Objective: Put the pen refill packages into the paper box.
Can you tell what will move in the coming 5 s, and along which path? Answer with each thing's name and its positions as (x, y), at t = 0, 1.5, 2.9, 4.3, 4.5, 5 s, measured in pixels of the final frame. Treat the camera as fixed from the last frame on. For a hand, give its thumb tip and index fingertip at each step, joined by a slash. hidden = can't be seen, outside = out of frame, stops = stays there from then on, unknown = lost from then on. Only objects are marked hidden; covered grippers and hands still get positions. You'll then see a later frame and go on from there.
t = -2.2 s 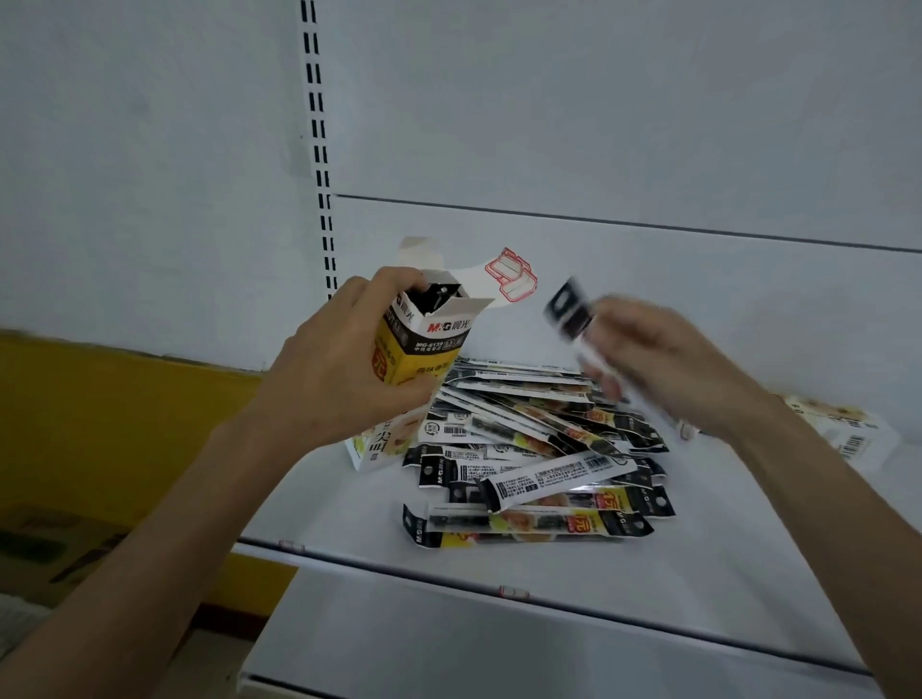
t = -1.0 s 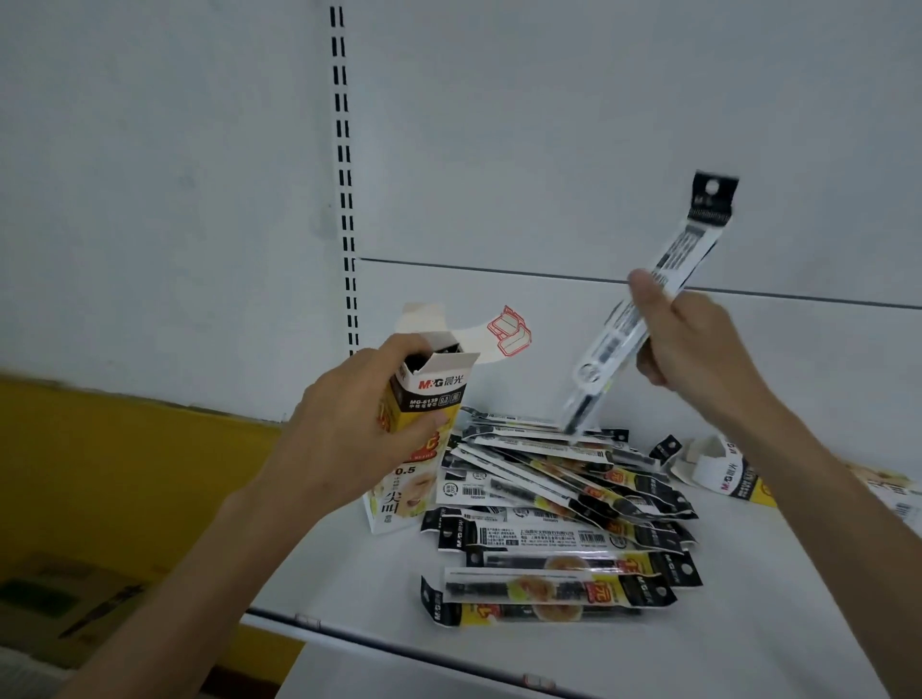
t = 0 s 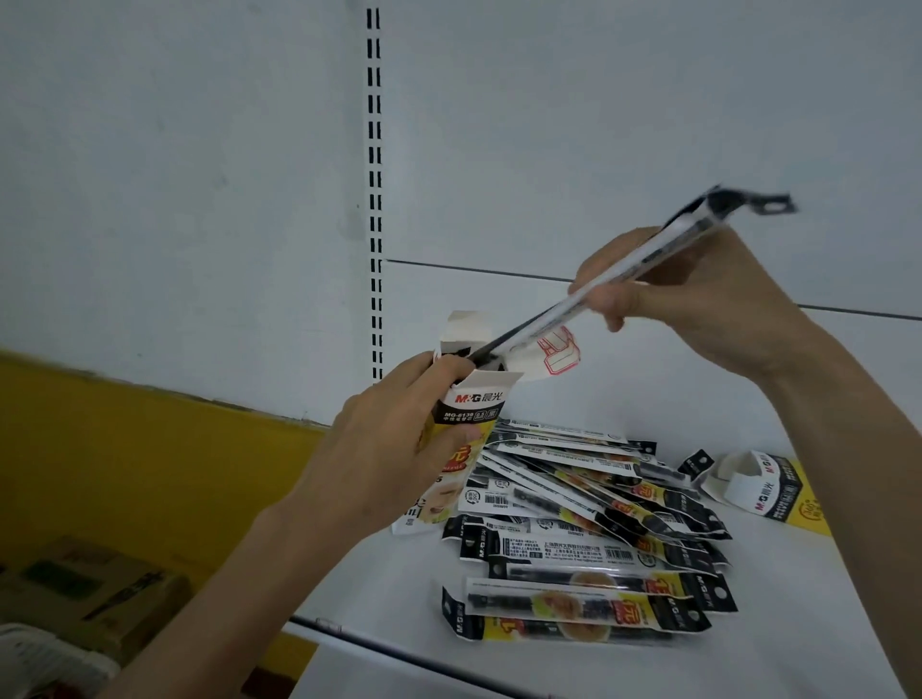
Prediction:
bunch of pen refill packages: (619, 274) (472, 343) hidden hidden hidden hidden
bunch of pen refill packages: (591, 600) (591, 600) (591, 600) (624, 511) (630, 473) (681, 423)
left hand: (482, 421)/(480, 369) (500, 443)/(469, 326) (510, 422)/(477, 334) (460, 378)/(451, 330) (474, 383)/(464, 334) (474, 391)/(456, 342)
right hand: (588, 298)/(575, 288) (483, 345)/(471, 341) (520, 366)/(512, 329) (629, 511)/(571, 475) (630, 496)/(574, 450) (602, 406)/(585, 391)

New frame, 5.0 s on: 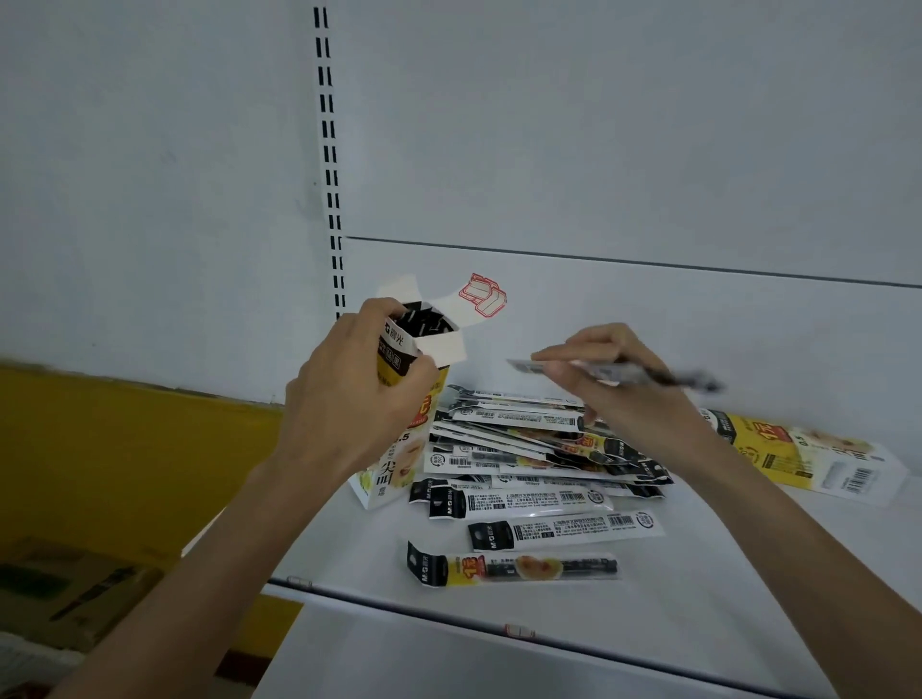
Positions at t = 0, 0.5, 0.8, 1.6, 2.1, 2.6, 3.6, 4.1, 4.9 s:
bunch of pen refill packages: (617, 373) (668, 218) (589, 202) (481, 251) (448, 276) (419, 296) (425, 331) hidden hidden
left hand: (427, 352)/(411, 309) (435, 361)/(427, 332) (428, 357)/(433, 341) (439, 349)/(442, 341) (443, 350)/(450, 341) (439, 358)/(407, 280) (447, 357)/(411, 282) (434, 352)/(400, 285) (421, 344)/(406, 306)
right hand: (547, 362)/(534, 351) (583, 229)/(588, 217) (562, 229)/(546, 225) (443, 294)/(444, 275) (435, 327)/(434, 312) (427, 286)/(419, 268) (428, 319)/(400, 326) (429, 296)/(416, 330) (489, 516)/(471, 495)

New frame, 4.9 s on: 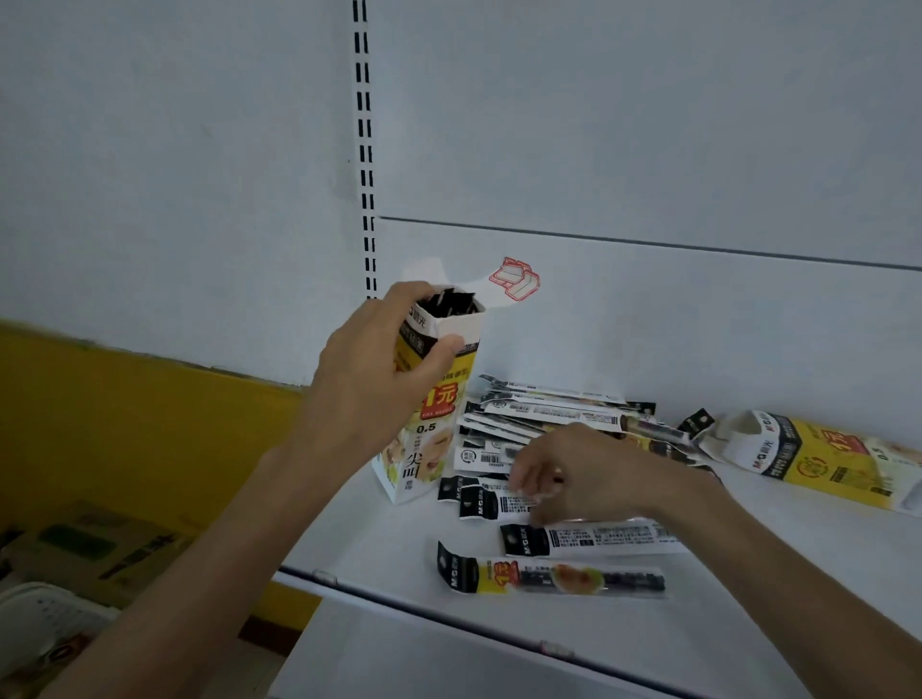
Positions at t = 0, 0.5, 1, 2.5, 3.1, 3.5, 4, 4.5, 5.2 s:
bunch of pen refill packages: (545, 503) (543, 504) (569, 446) (511, 140) (443, 198) (460, 212) (432, 265) (436, 282) hidden
left hand: (458, 332)/(443, 290) (455, 339)/(440, 294) (452, 340)/(441, 295) (442, 333)/(446, 307) (442, 332)/(446, 309) (473, 341)/(457, 290) (459, 347)/(413, 266) stops
right hand: (523, 517)/(504, 494) (517, 503)/(493, 482) (538, 435)/(522, 412) (516, 138)/(510, 129) (451, 220)/(430, 214) (458, 244)/(438, 239) (432, 294)/(416, 286) (449, 281)/(422, 280) (432, 298)/(407, 319)

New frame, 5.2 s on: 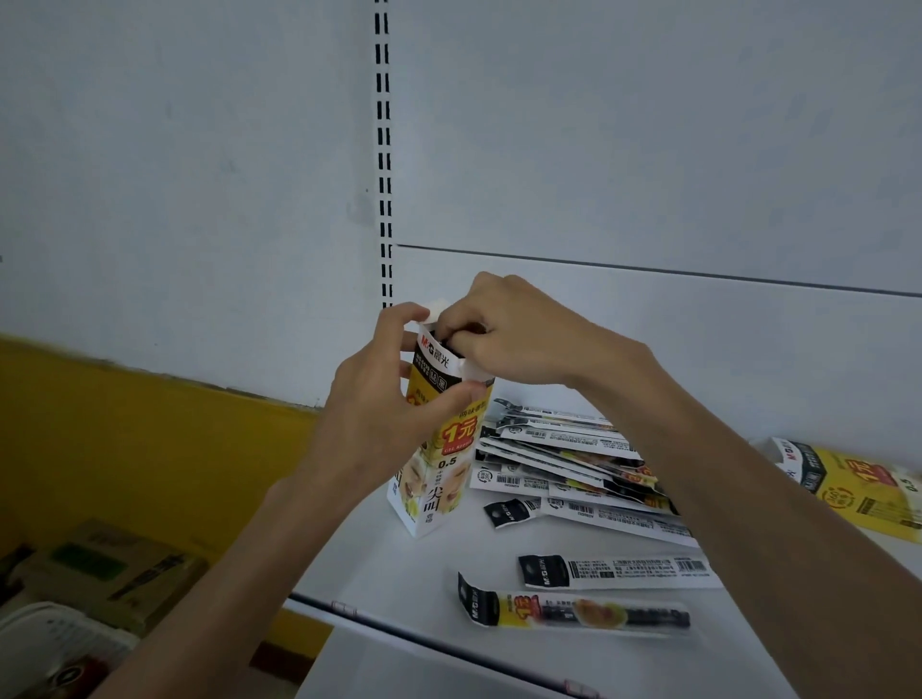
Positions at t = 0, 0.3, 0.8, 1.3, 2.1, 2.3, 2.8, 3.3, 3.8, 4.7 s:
yellow paper box with red-printed flap: (439, 432) (446, 430) (452, 433) (461, 445) (459, 445) (457, 449) (446, 448) (461, 446) (452, 439) (442, 461)
bunch of pen refill packages: (622, 572) (622, 572) (622, 572) (622, 572) (639, 573) (631, 538) (597, 552) (745, 155) (707, 200) (599, 209)
left hand: (484, 381)/(430, 304) (496, 381)/(455, 307) (497, 388)/(475, 324) (505, 393)/(490, 358) (513, 391)/(492, 364) (515, 392)/(492, 366) (501, 401)/(468, 371) (520, 415)/(505, 355) (509, 401)/(492, 348) (494, 378)/(463, 302)
right hand: (453, 329)/(427, 349) (468, 317)/(455, 311) (503, 351)/(462, 364) (507, 387)/(472, 385) (609, 587)/(582, 557) (592, 546)/(585, 531) (556, 557)/(565, 539) (676, 119)/(667, 166) (663, 177)/(639, 232) (516, 229)/(519, 247)

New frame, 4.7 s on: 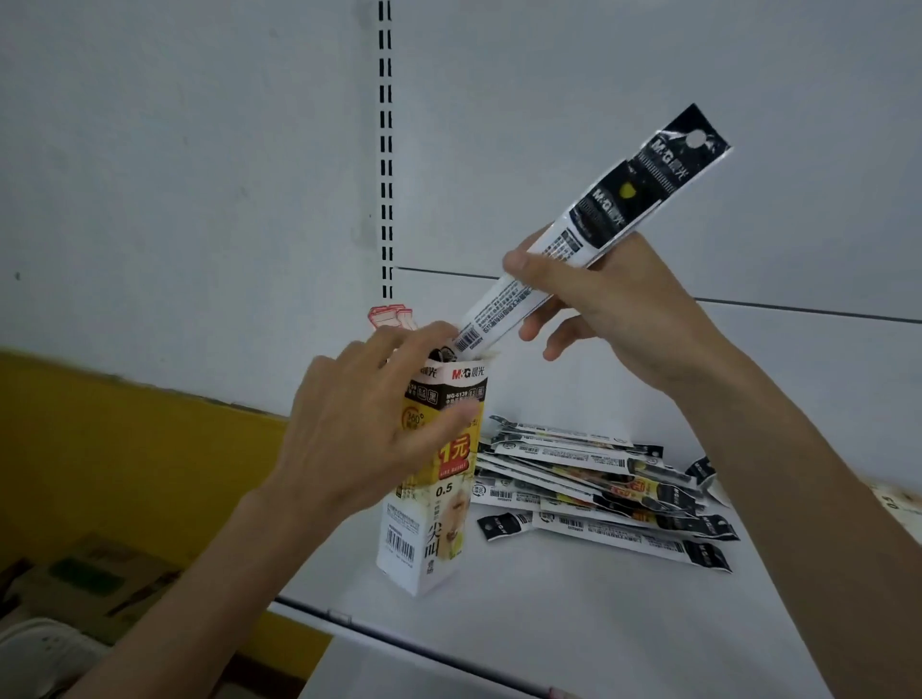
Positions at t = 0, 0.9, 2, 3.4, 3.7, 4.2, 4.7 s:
yellow paper box with red-printed flap: (434, 473) (429, 484) (419, 482) (424, 476) (416, 470) (418, 437) (753, 489)
bunch of pen refill packages: (576, 242) (588, 223) (547, 223) (436, 336) (410, 355) hidden hidden
left hand: (482, 394)/(455, 324) (464, 426)/(480, 352) (467, 419)/(453, 394) (450, 449)/(407, 363) (452, 456)/(376, 356) (467, 407)/(383, 304) (684, 466)/(646, 413)
right hand: (502, 260)/(505, 275) (523, 255)/(520, 279) (480, 281)/(475, 287) (440, 316)/(445, 317) (420, 333)/(423, 336) (445, 370)/(449, 319) (827, 587)/(788, 486)

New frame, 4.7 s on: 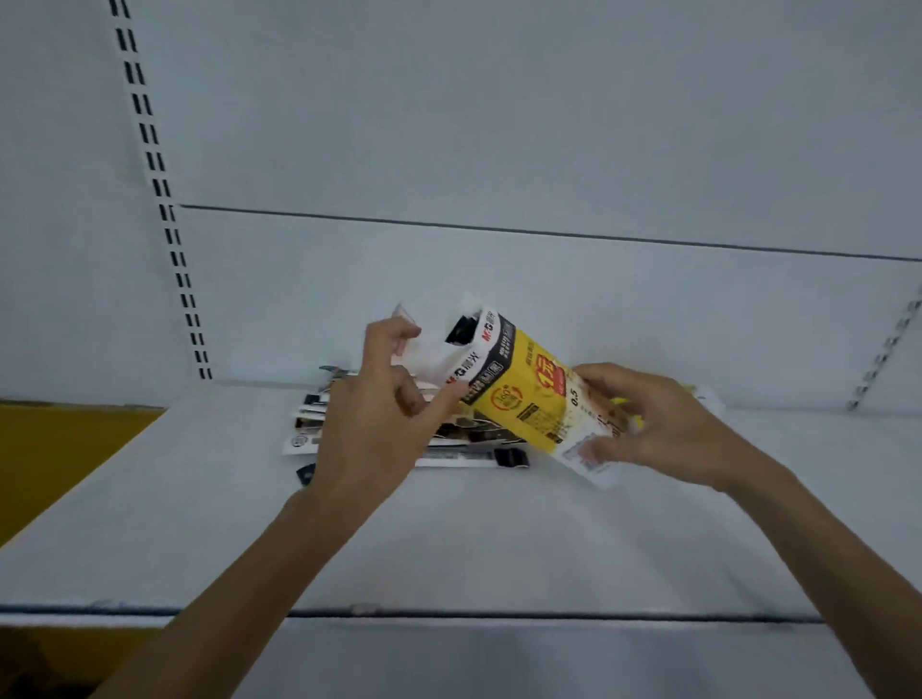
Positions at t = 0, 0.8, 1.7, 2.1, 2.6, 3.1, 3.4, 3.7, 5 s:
yellow paper box with red-printed flap: (530, 392) (657, 433) (664, 433) stops
yellow paper box with plain white flap: (677, 406) (648, 385) (506, 320) (253, 405) (162, 406) (163, 397) (172, 400) (182, 403) (173, 403)
bunch of pen refill packages: hidden hidden hidden hidden hidden (422, 418) (439, 421) (414, 396) (428, 392)
left hand: (464, 379)/(424, 333) (616, 441)/(619, 393) (535, 322)/(463, 276) (316, 417)/(253, 283) (259, 350)/(268, 293) (264, 373)/(240, 295) (276, 384)/(246, 306) (290, 390)/(265, 315) (284, 397)/(264, 322)
right hand: (574, 458)/(552, 384) (689, 393)/(682, 361) (528, 419)/(520, 397) (333, 346)/(321, 283) (308, 392)/(287, 369) (398, 428)/(397, 413) (426, 399)/(405, 396) (424, 402)/(391, 380) (382, 417)/(389, 391)

